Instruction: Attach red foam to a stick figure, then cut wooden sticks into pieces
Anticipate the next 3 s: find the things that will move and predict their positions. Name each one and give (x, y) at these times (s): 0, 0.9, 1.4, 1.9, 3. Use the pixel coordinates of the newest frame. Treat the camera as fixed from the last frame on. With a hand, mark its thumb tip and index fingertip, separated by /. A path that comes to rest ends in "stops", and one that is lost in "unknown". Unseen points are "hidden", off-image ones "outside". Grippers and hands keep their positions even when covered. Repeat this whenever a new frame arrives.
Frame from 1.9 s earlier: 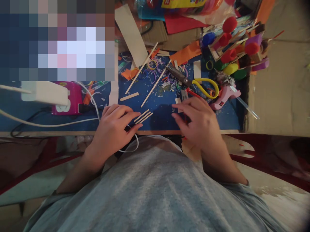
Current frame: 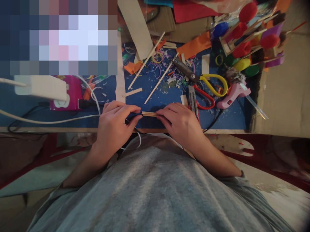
bundle of short wooden sticks: (149, 114) (150, 114) (151, 114) (155, 115) (156, 115)
left hand: (140, 114)/(141, 112) (141, 115)/(142, 111) (144, 115)/(148, 109) (146, 114)/(148, 114) (145, 114)/(149, 115)
right hand: (158, 115)/(154, 116) (158, 115)/(155, 116) (159, 115)/(156, 116) (171, 114)/(169, 111) (163, 116)/(161, 119)

